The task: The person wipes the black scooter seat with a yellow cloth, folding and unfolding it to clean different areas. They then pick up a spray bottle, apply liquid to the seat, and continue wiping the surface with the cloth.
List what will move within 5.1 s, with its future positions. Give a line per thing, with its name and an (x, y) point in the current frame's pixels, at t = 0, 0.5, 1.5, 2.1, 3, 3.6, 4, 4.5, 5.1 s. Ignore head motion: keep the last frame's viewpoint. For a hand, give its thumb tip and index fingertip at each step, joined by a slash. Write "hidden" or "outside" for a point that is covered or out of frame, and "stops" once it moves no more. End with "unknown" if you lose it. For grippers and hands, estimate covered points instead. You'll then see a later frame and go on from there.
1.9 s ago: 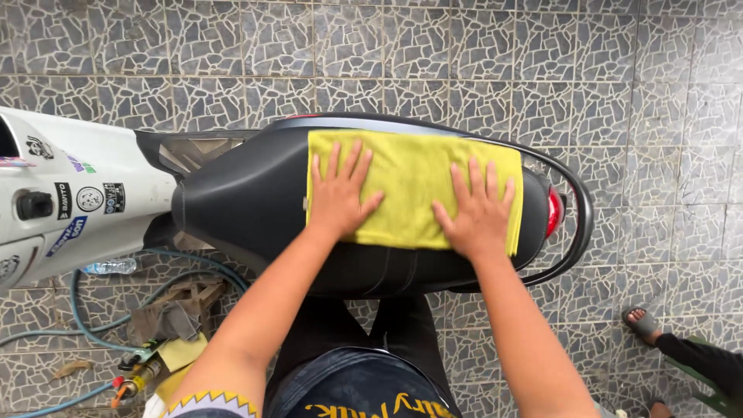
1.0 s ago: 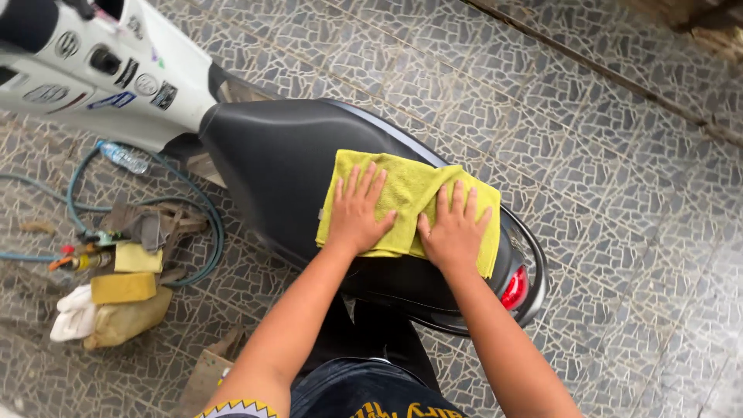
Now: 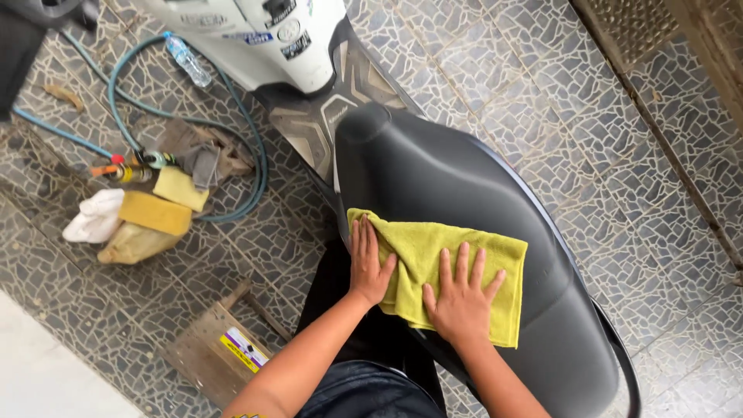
yellow microfiber cloth: (434, 273) (416, 170) (487, 382) (477, 352) (471, 282) (456, 277) stops
pale green spray bottle with black nozzle: (156, 160) (156, 160) (156, 160) (156, 160) (156, 160) (156, 160) (156, 160) (169, 168) (153, 188)
left hand: (396, 255)/(370, 220) (368, 145)/(362, 132) (459, 379)/(451, 335) (439, 340)/(443, 293) (352, 269)/(348, 235) (170, 242)/(149, 225) (150, 193)/(136, 178) (158, 185)/(152, 172) (179, 205)/(177, 180)
right hand: (426, 286)/(443, 252) (414, 157)/(424, 140) (476, 413)/(506, 382) (467, 385)/(507, 363) (431, 282)/(441, 274) (216, 221)/(221, 204) (184, 188)/(191, 181) (184, 179)/(192, 179) (188, 175)/(192, 166)

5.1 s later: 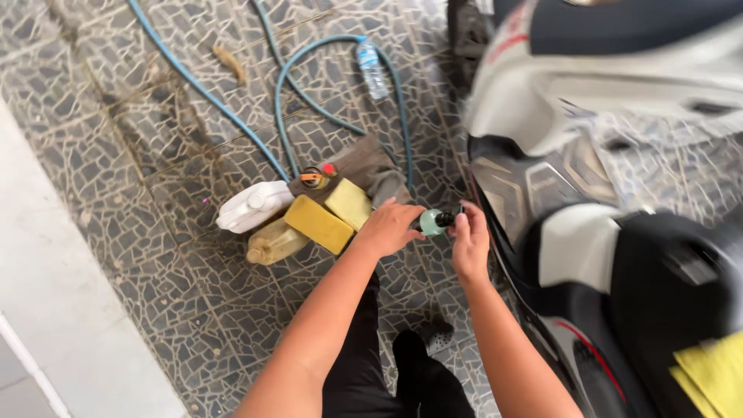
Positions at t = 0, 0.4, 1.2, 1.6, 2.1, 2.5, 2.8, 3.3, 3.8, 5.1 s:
pale green spray bottle with black nozzle: (431, 222) (537, 354) outside outside outside outside outside outside outside outside
left hand: (422, 237)/(424, 209) (537, 357)/(529, 320) outside outside outside outside outside outside outside outside
right hand: (465, 215)/(463, 204) (608, 320)/(559, 299) outside outside outside outside outside outside outside outside

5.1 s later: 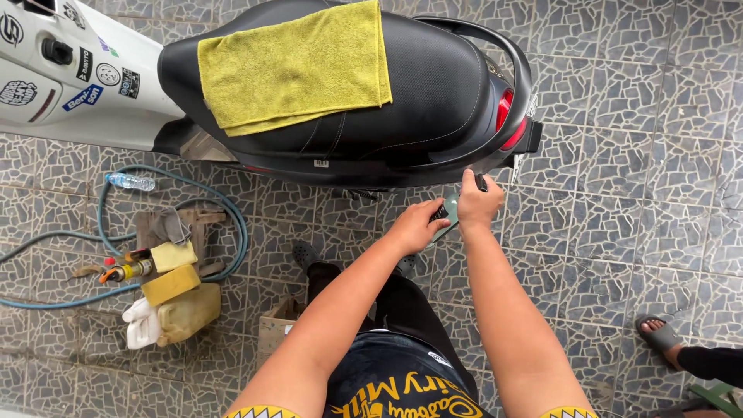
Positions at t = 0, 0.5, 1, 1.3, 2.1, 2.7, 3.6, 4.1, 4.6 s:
pale green spray bottle with black nozzle: (448, 214) (432, 206) (352, 199) (302, 210) (257, 177) (156, 118) (113, 199) (173, 233) (175, 230)
left hand: (447, 219)/(442, 199) (432, 208)/(425, 188) (332, 196)/(328, 180) (267, 208)/(269, 195) (208, 175)/(215, 164) (107, 117)/(98, 107) (63, 217)/(62, 204) (155, 267)/(148, 265) (164, 251)/(154, 249)
right hand: (470, 171)/(467, 185) (443, 157)/(447, 173) (327, 146)/(340, 160) (276, 160)/(291, 172) (227, 123)/(245, 136) (62, 61)/(93, 71) (61, 192)/(76, 188) (148, 234)/(154, 226) (152, 233)/(155, 226)

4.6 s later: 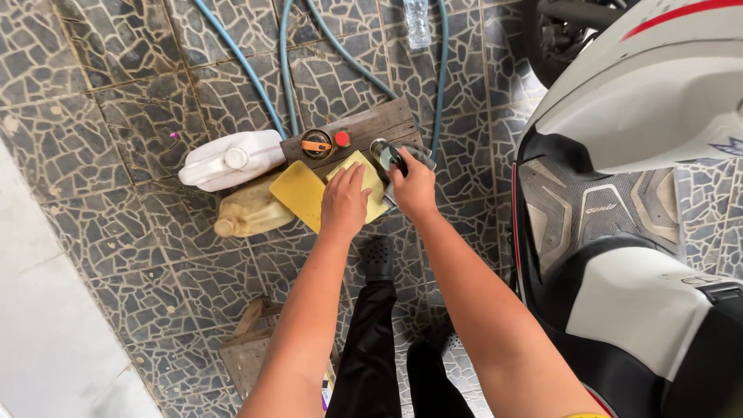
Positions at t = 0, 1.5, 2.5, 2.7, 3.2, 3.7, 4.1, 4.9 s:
pale green spray bottle with black nozzle: (388, 158) (371, 120) stops
left hand: (368, 192)/(362, 168) (614, 354)/(630, 329) outside outside outside outside outside outside/(738, 408)
right hand: (394, 167)/(400, 153) outside outside outside outside outside outside outside

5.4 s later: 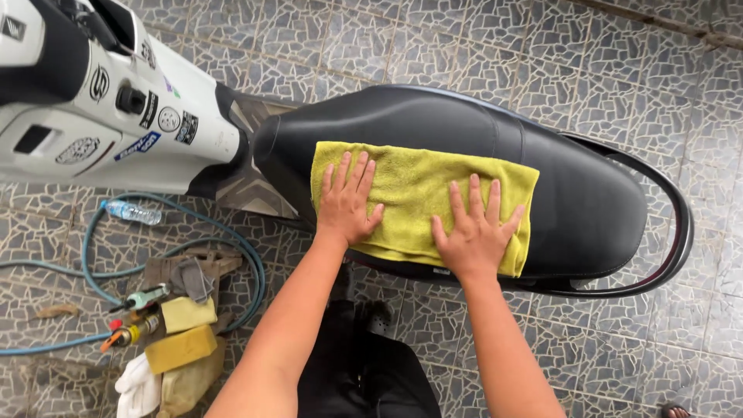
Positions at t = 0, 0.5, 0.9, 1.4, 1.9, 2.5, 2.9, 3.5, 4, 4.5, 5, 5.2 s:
yellow microfiber cloth: (423, 207) (429, 214) (420, 215) (431, 241) (399, 254) (447, 269) (502, 270) (530, 238) (481, 240) (447, 256) (406, 206) (394, 238)
left hand: (380, 209)/(373, 162) (382, 199)/(369, 154) (372, 192)/(364, 154) (390, 219)/(392, 185) (362, 237)/(354, 214) (418, 257)/(423, 235) (481, 266)/(491, 243) (503, 225)/(511, 205) (447, 225)/(451, 201) (413, 243)/(415, 221) (364, 184)/(355, 152) (377, 222)/(366, 192)
right hand: (436, 217)/(452, 185) (435, 214)/(449, 179) (426, 209)/(444, 169) (444, 245)/(488, 210) (410, 253)/(434, 234) (465, 252)/(491, 247) (545, 250)/(572, 241) (598, 215)/(634, 202) (502, 213)/(542, 195) (455, 242)/(487, 227) (412, 194)/(436, 164) (407, 238)/(431, 223)

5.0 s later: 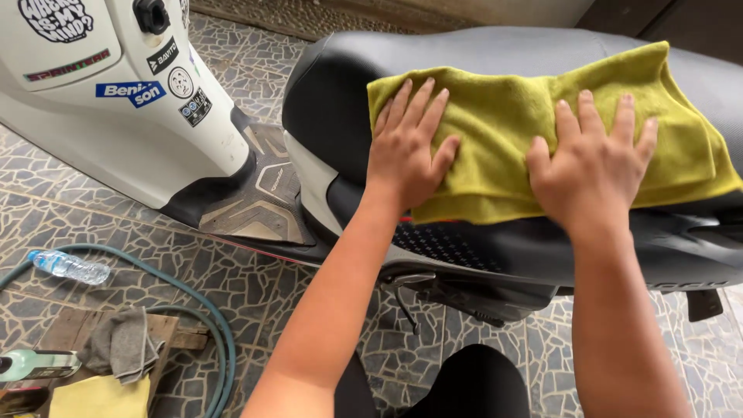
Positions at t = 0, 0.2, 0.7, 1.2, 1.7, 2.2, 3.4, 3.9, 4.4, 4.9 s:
yellow microfiber cloth: (540, 139) (525, 203) (404, 226) (483, 244) (561, 266) (624, 288) (705, 274) (696, 182) outside (679, 163)
left hand: (457, 137)/(445, 91) (466, 216)/(450, 168) (338, 216)/(320, 185) (444, 269)/(413, 215) (525, 294)/(532, 248) (573, 304)/(594, 274) (651, 300)/(695, 276) (623, 206)/(650, 124) (687, 199)/(727, 113) (648, 150)/(587, 86)
right hand: (535, 140)/(562, 102) (523, 235)/(565, 197) (399, 226)/(404, 218) (494, 260)/(522, 232) (611, 295)/(642, 276) (642, 295)/(693, 272) outside outside outside (738, 98)/outside

